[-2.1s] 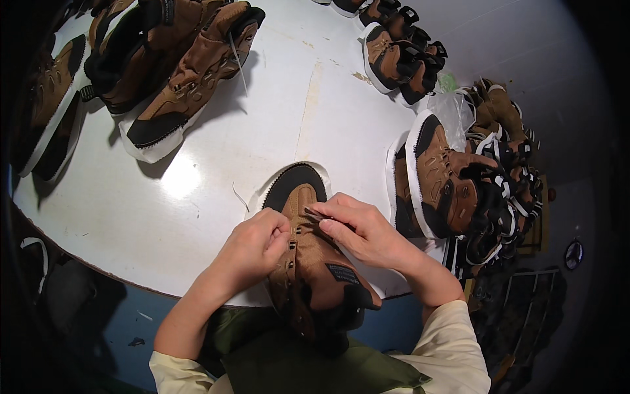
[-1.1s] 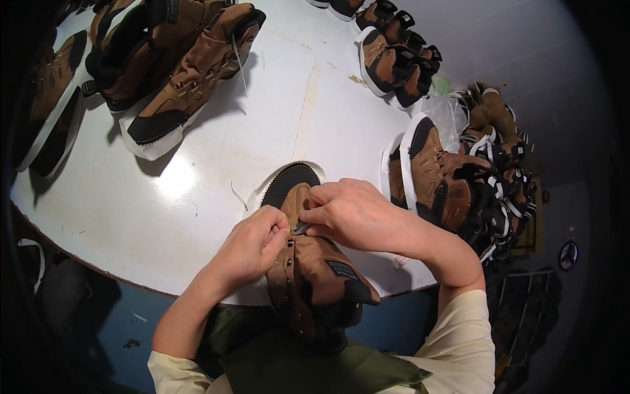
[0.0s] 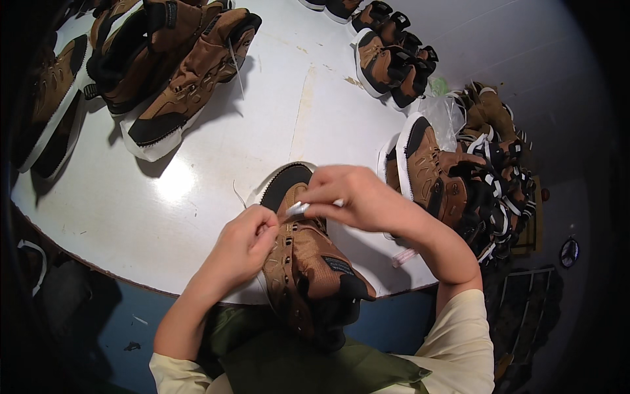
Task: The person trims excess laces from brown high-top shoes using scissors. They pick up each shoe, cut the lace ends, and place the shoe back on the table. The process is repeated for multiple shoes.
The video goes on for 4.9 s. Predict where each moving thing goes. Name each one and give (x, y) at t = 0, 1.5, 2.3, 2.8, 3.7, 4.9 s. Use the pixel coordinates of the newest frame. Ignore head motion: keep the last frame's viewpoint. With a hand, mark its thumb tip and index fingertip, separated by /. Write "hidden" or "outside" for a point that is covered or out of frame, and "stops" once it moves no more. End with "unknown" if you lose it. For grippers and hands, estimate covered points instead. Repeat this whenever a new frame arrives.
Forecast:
small metal thread snips: (298, 209) (314, 214) stops
left hand: (273, 231)/(269, 234) (285, 234)/(281, 229) stops
right hand: (313, 212)/(306, 201) (314, 224)/(307, 206) (314, 224)/(308, 206) (315, 225)/(309, 207) (314, 224)/(308, 207) (320, 227)/(310, 208)

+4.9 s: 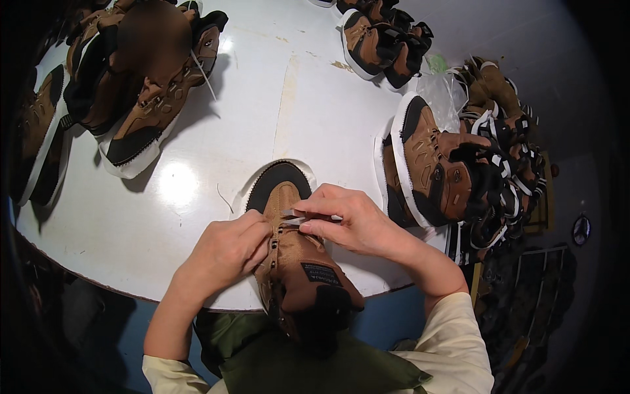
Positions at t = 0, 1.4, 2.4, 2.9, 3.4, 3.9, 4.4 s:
brown high-top shoe upper: (297, 256) (298, 256) (298, 255) (301, 253) (308, 259) (319, 299) (313, 320)
small metal thread snips: (300, 218) (300, 214) (301, 218) (341, 171) (362, 175) (404, 209) (398, 234)
left hand: (265, 242)/(267, 231) (267, 241)/(273, 229) (267, 239)/(265, 230) (276, 228)/(271, 229) (276, 252)/(272, 256) (285, 296)/(283, 289) (285, 314)/(280, 314)
right hand: (307, 228)/(295, 208) (301, 225)/(293, 207) (304, 229)/(296, 208) (330, 175)/(326, 175) (337, 175)/(334, 181) (371, 211)/(365, 209) (368, 241)/(360, 235)

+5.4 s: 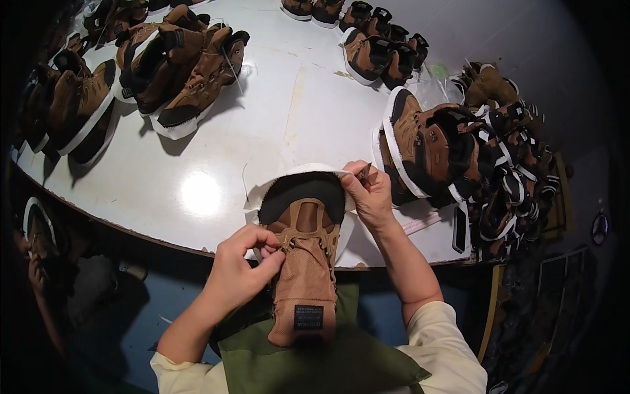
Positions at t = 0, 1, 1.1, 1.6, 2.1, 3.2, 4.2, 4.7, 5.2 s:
small metal thread snips: (365, 174) (337, 212) (333, 217) (293, 245) (294, 245) hidden (354, 173) stops
left hand: (280, 251)/(273, 246) (278, 246)/(274, 247) (278, 245)/(275, 247) (280, 245)/(276, 245) (278, 245)/(275, 246) (257, 309)/(248, 307) (266, 241)/(263, 239) (278, 243)/(275, 238) (275, 244)/(271, 241)
right hand: (341, 177)/(341, 182) (351, 189)/(357, 155) (337, 227)/(338, 190) (320, 259)/(323, 252) (315, 259)/(322, 253) (361, 170)/(364, 163) (332, 175)/(331, 178) stops

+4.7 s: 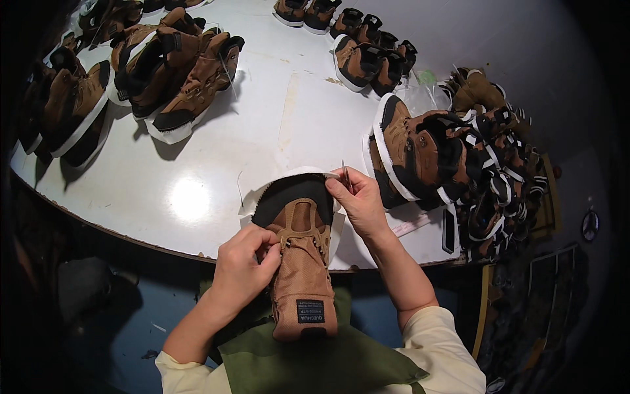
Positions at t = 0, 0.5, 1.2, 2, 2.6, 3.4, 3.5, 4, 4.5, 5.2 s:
small metal thread snips: (346, 177) (346, 179) (347, 177) (348, 172) (337, 176) (332, 177) (332, 177) (331, 176) (326, 202) (286, 238)
right hand: (326, 182)/(323, 184) (324, 182)/(322, 185) (327, 182)/(324, 178) (330, 173)/(334, 156) (312, 185)/(317, 177) (306, 186)/(310, 175) (306, 186)/(310, 174) (306, 185)/(310, 174) (320, 214)/(316, 183) (311, 249)/(302, 231)

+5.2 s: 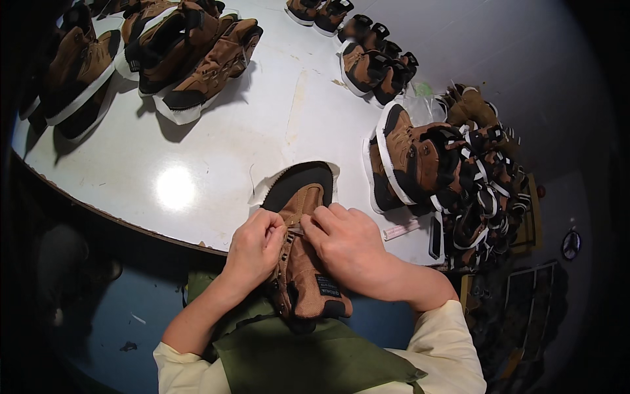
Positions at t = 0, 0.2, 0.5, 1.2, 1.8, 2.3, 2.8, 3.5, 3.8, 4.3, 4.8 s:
brown high-top shoe upper: (300, 244) (300, 244) (299, 244) (301, 245) (299, 244) (299, 238) (318, 246) (321, 240) (311, 233) (296, 222) (297, 221)
small metal thread snips: (296, 230) (296, 230) (295, 228) (296, 230) (370, 171) (340, 167) (336, 168) (343, 167) (361, 190) (406, 249) (350, 251)
left hand: (281, 227)/(277, 228) (280, 227)/(277, 228) (281, 227)/(276, 228) (282, 227)/(279, 228) (240, 306)/(235, 308) (261, 242)/(249, 214) (292, 238)/(297, 222) (297, 255)/(300, 226) (289, 254)/(295, 216) (274, 242)/(279, 206) (264, 225)/(261, 195)
right hand: (320, 243)/(313, 224) (319, 242)/(315, 228) (317, 241)/(304, 215) (316, 245)/(306, 223) (357, 168)/(348, 174) (331, 167)/(325, 176) (323, 163)/(318, 174) (337, 163)/(325, 172) (398, 190)/(379, 191) (382, 233)/(389, 230) (319, 252)/(329, 229)

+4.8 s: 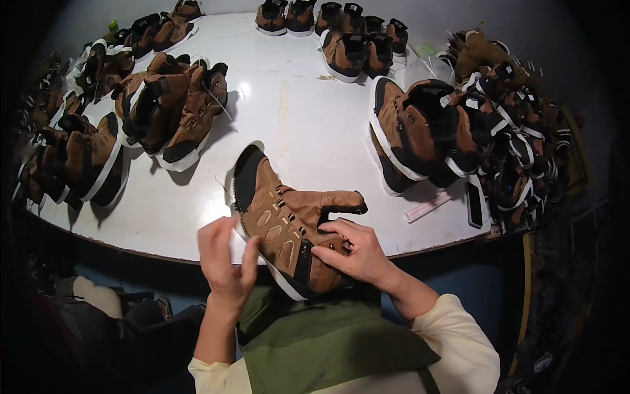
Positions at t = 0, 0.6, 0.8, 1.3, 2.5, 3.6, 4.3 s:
brown high-top shoe upper: (288, 227) (292, 227) (294, 226) (291, 227) (295, 207) (252, 203) (280, 182)
small metal thread snips: (346, 246) (336, 255) (335, 256) (331, 244) (358, 189) hidden hidden
left hand: (253, 237)/(235, 214) (283, 235)/(286, 226) (284, 233)/(284, 227) (276, 220)/(275, 215) (292, 267)/(272, 232) (240, 251)/(224, 221) (246, 224)/(245, 201)
right hand: (314, 252)/(321, 229) (310, 259)/(318, 237) (310, 259)/(318, 234) (330, 256)/(330, 226) (341, 204)/(334, 188) (310, 234)/(294, 227) (343, 167)/(332, 152)

